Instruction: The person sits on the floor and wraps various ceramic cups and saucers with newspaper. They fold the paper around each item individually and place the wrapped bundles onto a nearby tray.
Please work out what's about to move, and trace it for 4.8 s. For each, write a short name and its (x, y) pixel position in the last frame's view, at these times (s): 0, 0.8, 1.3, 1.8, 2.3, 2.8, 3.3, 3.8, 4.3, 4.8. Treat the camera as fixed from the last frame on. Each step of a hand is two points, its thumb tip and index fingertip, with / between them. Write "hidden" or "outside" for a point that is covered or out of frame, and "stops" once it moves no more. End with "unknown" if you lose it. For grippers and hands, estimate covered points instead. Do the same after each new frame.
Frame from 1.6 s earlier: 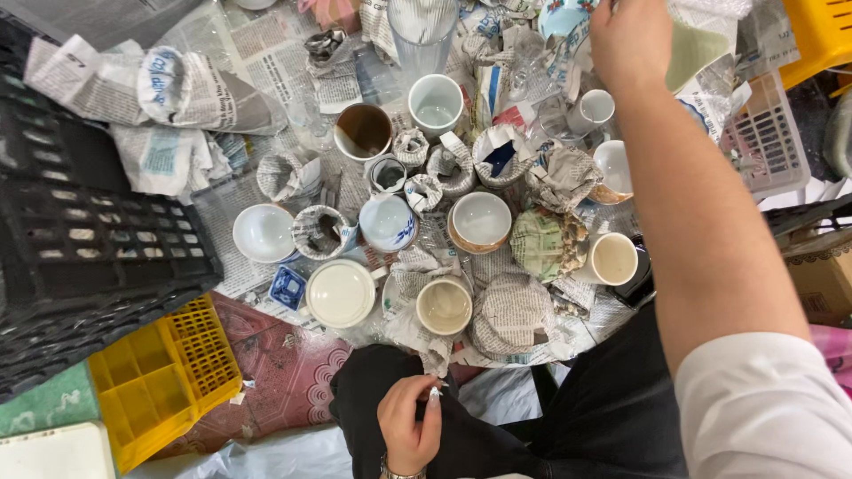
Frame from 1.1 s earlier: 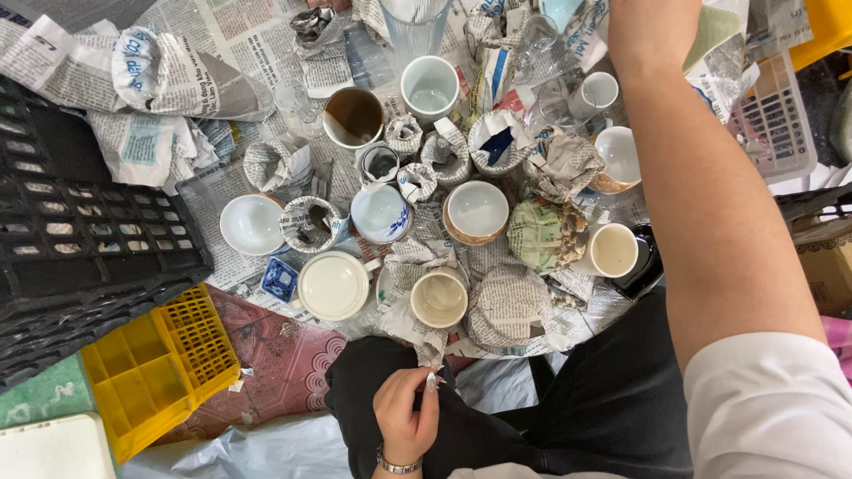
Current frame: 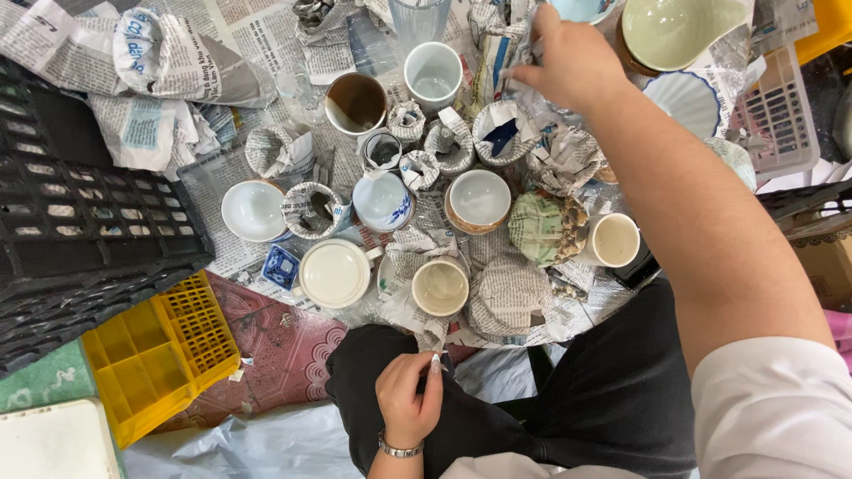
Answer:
cream ribbed ceramic cup: (439, 287) (439, 287) (439, 287) (446, 282) (496, 247) (460, 281) (447, 300) (453, 320) stops
newspaper sheet with blue logo: (410, 273) (410, 273) (410, 273) (410, 273) (414, 278) (379, 317) (390, 378) (430, 446) (518, 430) (533, 430)
left hand: (435, 363)/(433, 355) (444, 372)/(441, 365) (455, 369)/(431, 344) (462, 352)/(437, 322) (441, 339)/(432, 320) (379, 415)/(370, 398) outside outside outside/(503, 450) outside/(475, 450)

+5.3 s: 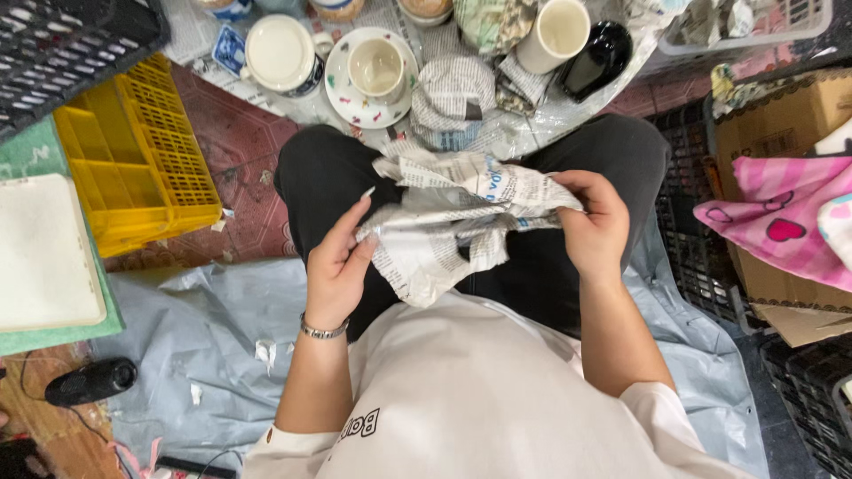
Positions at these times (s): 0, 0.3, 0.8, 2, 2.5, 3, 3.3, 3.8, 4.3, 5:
newspaper sheet with blue logo: (459, 217) (505, 177) (623, 156) (439, 240) (477, 245) (516, 222) (504, 124) (430, 196) (340, 141) (389, 142)
torn newspaper scrap: hidden hidden (334, 282) (75, 62) outside hidden hidden hidden hidden hidden
left hand: (375, 239)/(365, 201) (354, 242)/(343, 205) (364, 235)/(340, 193) (66, 70)/(49, 62) outside unknown
right hand: (559, 204)/(559, 180) (651, 176)/(643, 166) (687, 179)/(708, 131) (505, 214)/(495, 206) (531, 216)/(522, 208) (571, 193)/(556, 180) (575, 163)/(556, 144) (487, 295)/(471, 262) (463, 257)/(460, 215) (440, 252)/(430, 203)

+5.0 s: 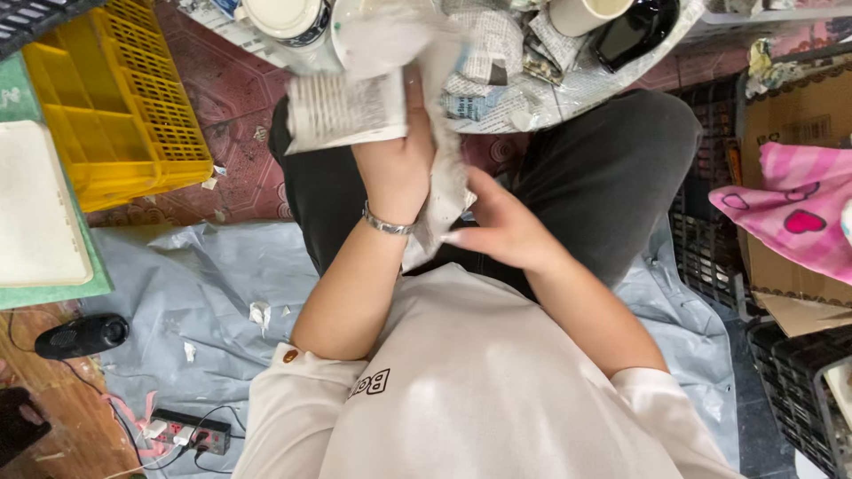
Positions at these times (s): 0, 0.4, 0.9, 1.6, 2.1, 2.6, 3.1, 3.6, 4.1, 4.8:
newspaper sheet with blue logo: (406, 106) (421, 131) (473, 120) (416, 156) (389, 205) (317, 207) (320, 153) (320, 202) (317, 220) (351, 200)
small clear stemmed glass: hidden hidden hidden hidden hidden outside outside outside (382, 231) (413, 238)
left hand: (407, 95)/(409, 79) (412, 105)/(402, 105) (447, 113)/(452, 73) (390, 159)/(365, 120) (380, 208)/(342, 148) (375, 183)/(360, 130) (359, 175)/(347, 128) (370, 221)/(370, 189) (403, 244)/(411, 210) (329, 193)/(329, 130)
right hand: (453, 229)/(445, 176) (474, 213)/(487, 178) (540, 137)/(532, 119) (468, 147)/(460, 145) (435, 180)/(440, 164) outside outside outside (414, 208)/(400, 196) (441, 223)/(431, 218)

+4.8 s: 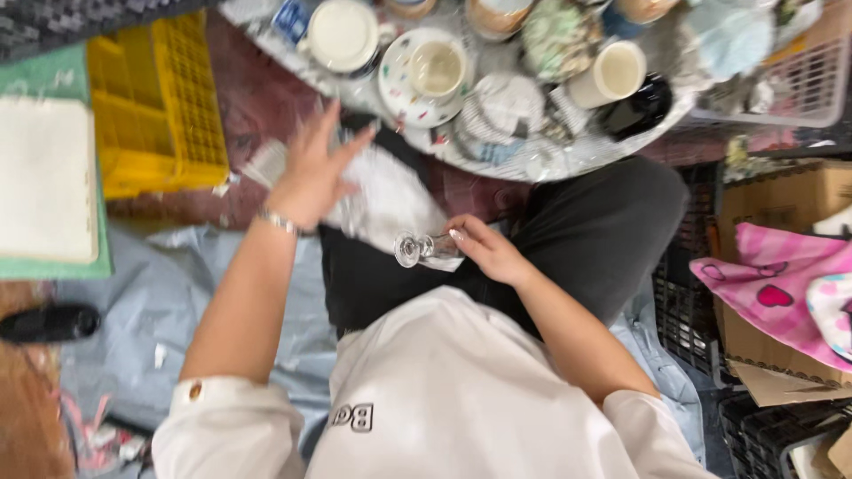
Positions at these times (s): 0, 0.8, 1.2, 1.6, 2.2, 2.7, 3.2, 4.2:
newspaper sheet with blue logo: (379, 200) (369, 179) (376, 186) (360, 172) (357, 160) (363, 156) (363, 167) (368, 165)
small clear stemmed glass: (426, 247) (417, 238) (413, 241) (408, 240) (395, 232) (396, 220) (382, 224) (376, 227)
left hand: (358, 191)/(373, 132) (394, 228)/(379, 164) (382, 213)/(368, 167) (406, 284)/(393, 243) (387, 241)/(379, 231) (399, 259)/(391, 240) (373, 218)/(367, 210) (371, 246)/(360, 226)
right hand: (457, 236)/(447, 231) (439, 229)/(428, 210) (424, 248)/(425, 219) (426, 256)/(419, 213) (436, 242)/(411, 216) (419, 211)/(410, 202) (426, 229)/(424, 197) (418, 231)/(407, 206)

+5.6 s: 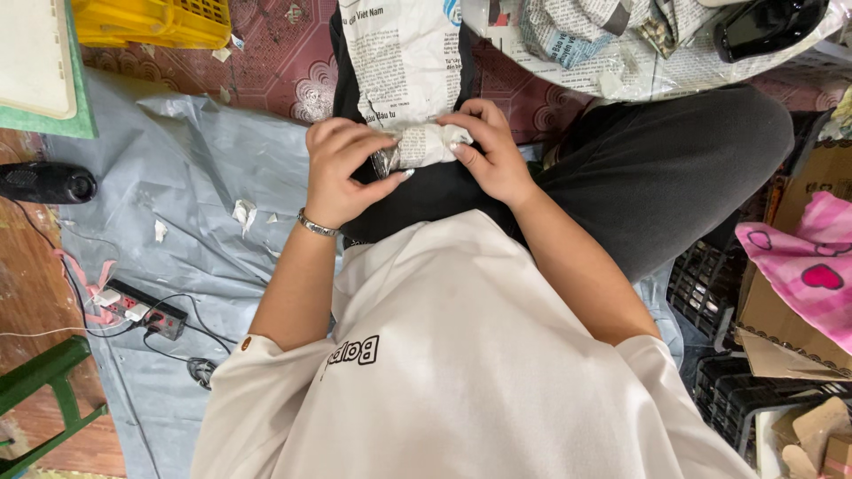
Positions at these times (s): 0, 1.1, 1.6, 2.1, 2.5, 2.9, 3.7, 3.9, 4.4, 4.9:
newspaper sheet with blue logo: (406, 87) (405, 71) (416, 65) (399, 93) (402, 92) (414, 79) (400, 78) (398, 88) (412, 100) (411, 150)
left hand: (401, 174)/(390, 142) (414, 155)/(412, 136) (411, 118)/(400, 122) (424, 191)/(418, 169) (421, 163)/(423, 155) (394, 95)/(379, 51) unknown
right hand: (450, 149)/(445, 119) (448, 140)/(441, 108) (448, 154)/(443, 118) (445, 178)/(434, 152) (444, 205)/(448, 146) (415, 167)/(428, 99) (406, 54)/outside (406, 64)/outside (450, 141)/(448, 97) (460, 169)/(447, 139)

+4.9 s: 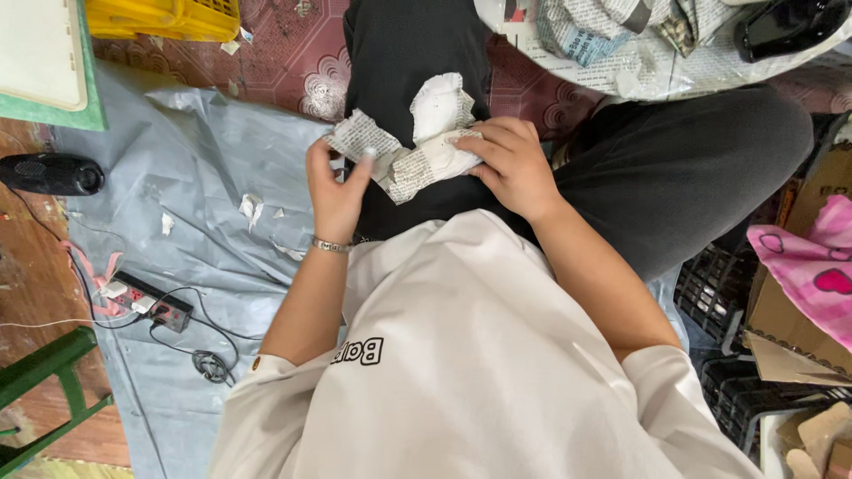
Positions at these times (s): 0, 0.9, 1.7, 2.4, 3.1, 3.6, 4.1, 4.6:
newspaper sheet with blue logo: (423, 153) (435, 143) (432, 129) (435, 137) (524, 162) (542, 222) (543, 255) (534, 239)
left hand: (367, 153)/(343, 136) (436, 196)/(425, 158) (436, 150)/(411, 101) (432, 152)/(417, 127) (509, 171)/(503, 148) (519, 267)/(528, 243) (511, 283)/(536, 270) (534, 265)/(543, 250)
right hand: (471, 173)/(460, 143) (461, 166)/(449, 133) (441, 160)/(440, 85) (460, 139)/(462, 109) (535, 144)/(550, 123) (536, 239)/(559, 177) (559, 288)/(564, 251) (559, 228)/(558, 197)

